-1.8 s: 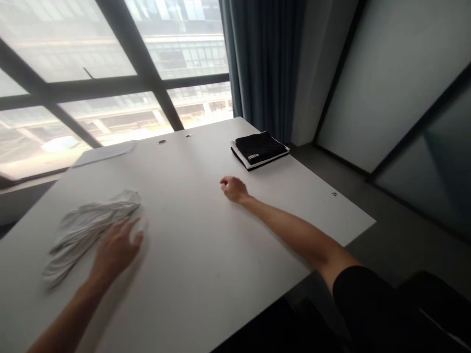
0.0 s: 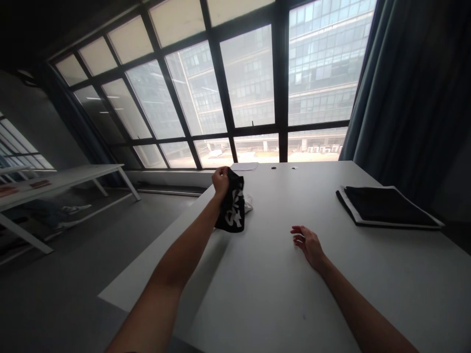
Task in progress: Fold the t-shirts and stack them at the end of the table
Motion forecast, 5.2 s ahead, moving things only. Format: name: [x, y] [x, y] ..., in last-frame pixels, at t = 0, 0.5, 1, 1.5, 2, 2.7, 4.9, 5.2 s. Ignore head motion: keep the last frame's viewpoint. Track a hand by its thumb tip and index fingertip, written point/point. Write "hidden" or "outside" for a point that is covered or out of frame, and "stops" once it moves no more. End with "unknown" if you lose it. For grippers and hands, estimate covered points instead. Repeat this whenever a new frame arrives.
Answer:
black t-shirt with white print: [232, 203] [230, 207] [216, 206] [216, 206] [216, 206] hidden hidden hidden
plain black t-shirt: [389, 206] [389, 206] [389, 206] [373, 203] [271, 229] [221, 210] [208, 203] [208, 203]
white t-shirt: [352, 208] [352, 208] [352, 208] [352, 208] [352, 208] [352, 208] hidden [225, 200]
left hand: [225, 168]/[228, 169] [240, 211]/[234, 201] [238, 210]/[235, 199] [250, 229]/[254, 224] unknown
right hand: [300, 226]/[294, 228] [297, 227]/[293, 229] [327, 210]/[323, 209] [349, 194]/[351, 200] [283, 229]/[284, 229] [289, 242]/[285, 241] [348, 235]/[345, 229] [345, 237]/[341, 232]

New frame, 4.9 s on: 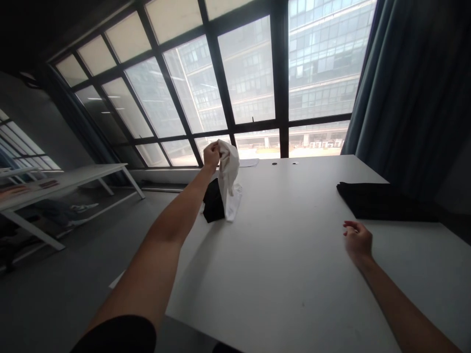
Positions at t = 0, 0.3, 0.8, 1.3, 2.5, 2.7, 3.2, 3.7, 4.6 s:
black t-shirt with pink lettering: [384, 202] [384, 202] [384, 202] [379, 197] [279, 186] [231, 186] stops
right hand: [348, 228]/[345, 222] [345, 229]/[341, 225] [342, 228]/[337, 226] [366, 206]/[365, 207] [353, 231]/[351, 223] [345, 232]/[343, 225] [327, 232]/[327, 223] [322, 236]/[321, 227] [325, 236]/[323, 229]

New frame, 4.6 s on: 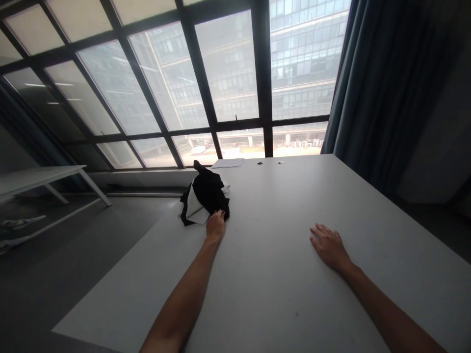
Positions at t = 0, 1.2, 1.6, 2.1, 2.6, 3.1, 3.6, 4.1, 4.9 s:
black t-shirt with pink lettering: [210, 192] [248, 216] [271, 216] [281, 214] [280, 214] [283, 216] [286, 221] [280, 244] [281, 241]
left hand: [225, 214]/[226, 211] [235, 221]/[237, 213] [228, 220]/[231, 216] [241, 219]/[240, 211] [244, 224]/[242, 217] [247, 227]/[246, 224] [240, 228]/[244, 225] [250, 235]/[256, 231] [266, 221]/[261, 210]
right hand: [313, 239]/[310, 231] [271, 223]/[269, 218] [324, 209]/[319, 198] [323, 227]/[321, 214] [324, 229]/[318, 219] [339, 225]/[337, 216] [348, 227]/[336, 215] [332, 242]/[321, 232] [297, 252]/[296, 240]

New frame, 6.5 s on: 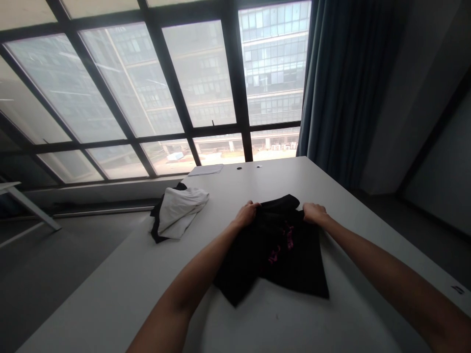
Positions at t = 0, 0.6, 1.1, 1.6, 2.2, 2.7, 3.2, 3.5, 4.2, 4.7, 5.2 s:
black t-shirt with pink lettering: [274, 247] [265, 215] [267, 212] [276, 212] [274, 213] [270, 218] [271, 219] [269, 227] [268, 256] [268, 260] [271, 259]
left hand: [255, 209]/[261, 205] [233, 213]/[233, 211] [234, 220]/[234, 220] [251, 219]/[250, 223] [229, 218]/[230, 216] [220, 219]/[222, 216] [222, 218]/[226, 216] [198, 249]/[206, 245] [232, 259]/[232, 247] [191, 237]/[191, 234] [199, 244]/[204, 237]
right hand: [302, 214]/[303, 210] [273, 206]/[277, 207] [269, 246]/[269, 237] [312, 205]/[306, 205] [306, 227]/[306, 219] [307, 214]/[307, 211] [316, 220]/[311, 218] [339, 267]/[328, 263] [297, 260]/[297, 256] [323, 244]/[322, 245] [387, 247]/[382, 241]

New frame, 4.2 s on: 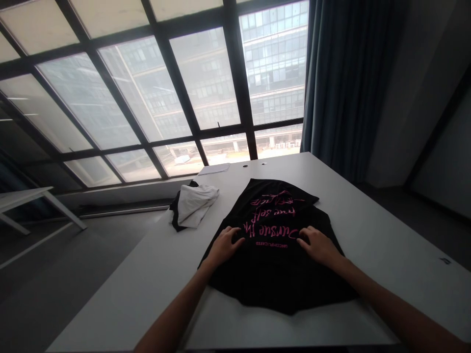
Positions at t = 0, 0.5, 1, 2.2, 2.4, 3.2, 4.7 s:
left hand: [243, 241]/[242, 232] [207, 224]/[205, 222] [213, 229]/[217, 224] [235, 237]/[237, 228] [235, 238]/[237, 228] [240, 250]/[243, 234] unknown
right hand: [299, 240]/[299, 238] [321, 224]/[321, 226] [377, 225]/[374, 221] [405, 246]/[405, 241] [419, 253]/[413, 246] [307, 237]/[299, 228] [306, 243]/[299, 235]

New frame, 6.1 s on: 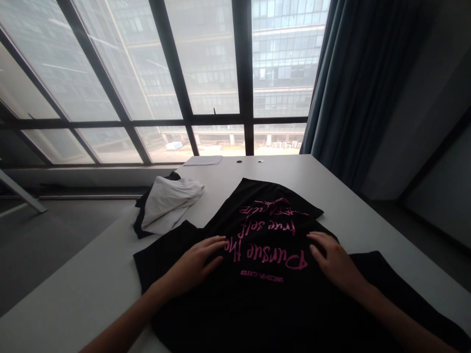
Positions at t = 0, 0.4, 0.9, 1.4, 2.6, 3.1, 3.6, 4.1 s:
black t-shirt with pink lettering: [268, 263] [265, 260] [267, 259] [266, 254] [261, 250] stops
left hand: [222, 255]/[230, 240] [234, 188]/[236, 189] [245, 184]/[244, 182] [226, 172]/[227, 166] [195, 221]/[204, 214] [169, 252]/[170, 239] [216, 279]/[227, 258] [215, 335]/[230, 323]
right hand: [311, 242]/[306, 234] [317, 206]/[320, 209] [309, 201]/[313, 201] unknown

